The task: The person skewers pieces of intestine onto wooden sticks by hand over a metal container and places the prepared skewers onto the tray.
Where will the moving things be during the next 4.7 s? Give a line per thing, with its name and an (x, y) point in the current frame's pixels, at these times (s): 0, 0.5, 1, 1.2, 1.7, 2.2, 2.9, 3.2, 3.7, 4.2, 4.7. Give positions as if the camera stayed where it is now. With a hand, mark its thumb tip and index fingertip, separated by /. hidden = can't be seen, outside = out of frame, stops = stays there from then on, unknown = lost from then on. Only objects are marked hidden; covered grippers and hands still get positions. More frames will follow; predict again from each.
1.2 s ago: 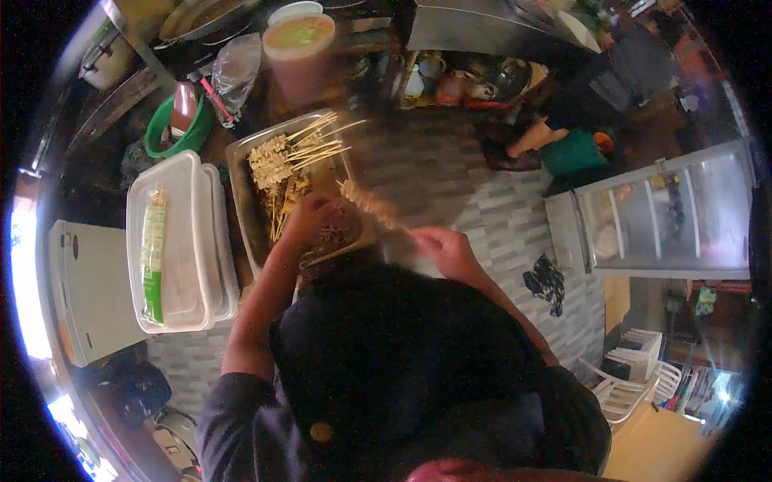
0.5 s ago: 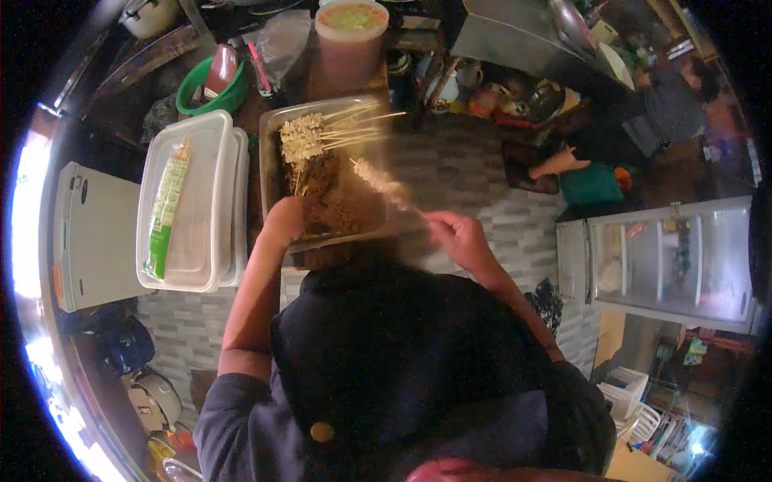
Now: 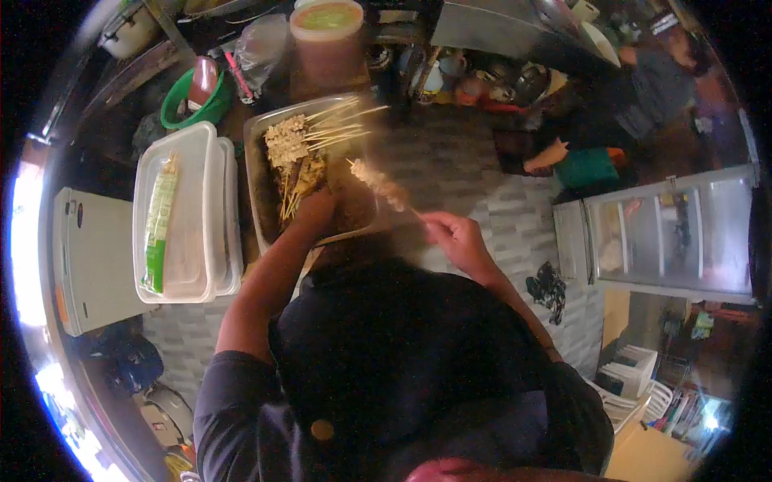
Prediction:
wooden skewer threaded with intestine: (382, 187) (380, 202) (367, 192) (365, 189) (366, 184) (363, 182) stops
strip of intestine: hidden (332, 180) (321, 168) (321, 166) (326, 161) (328, 161) (329, 164) (331, 168) (325, 161) (324, 163) (321, 166)
left hand: (336, 206)/(339, 198) (332, 181)/(335, 181) (327, 170)/(324, 165) (326, 168)/(323, 164) (331, 161)/(329, 160) (328, 157)/(328, 160) (329, 159)/(325, 159) (332, 163)/(331, 162) (316, 154)/(323, 152) (316, 154)/(323, 155) (313, 157)/(319, 157)
right hand: (430, 226)/(423, 217) (429, 241)/(424, 234) (420, 231)/(415, 220) (419, 229)/(415, 219) (418, 223)/(412, 215) (416, 223)/(410, 212) (414, 226)/(407, 213) stops

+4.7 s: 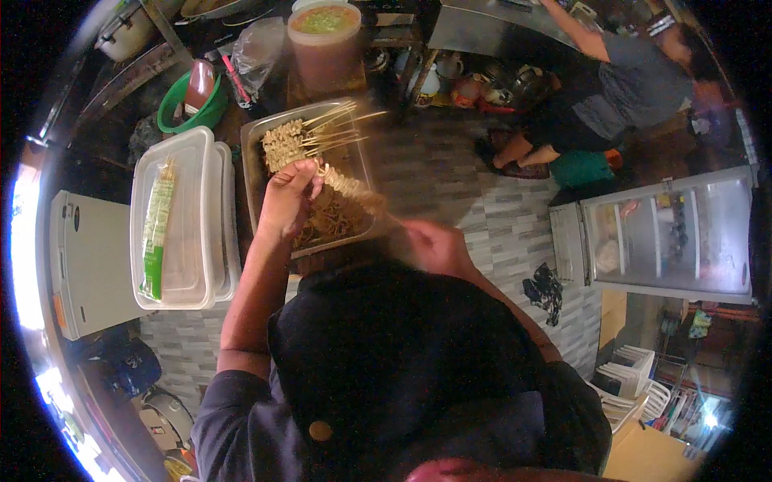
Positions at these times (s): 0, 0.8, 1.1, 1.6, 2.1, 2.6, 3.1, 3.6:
wooden skewer threaded with intestine: (357, 192) (356, 191) (357, 191) (340, 196) (295, 134) hidden hidden hidden
left hand: (311, 164)/(318, 164) (314, 165)/(318, 166) (323, 172)/(324, 173) (310, 190)/(310, 189) (313, 228)/(311, 215) (276, 213)/(280, 204) (321, 196)/(322, 190) (315, 204)/(316, 199)
right hand: (411, 235)/(405, 223) (412, 233)/(405, 220) (413, 232)/(407, 221) (403, 219)/(395, 211) (315, 127)/(319, 126) (422, 262)/(422, 245) (459, 310)/(464, 297) (454, 320)/(459, 308)

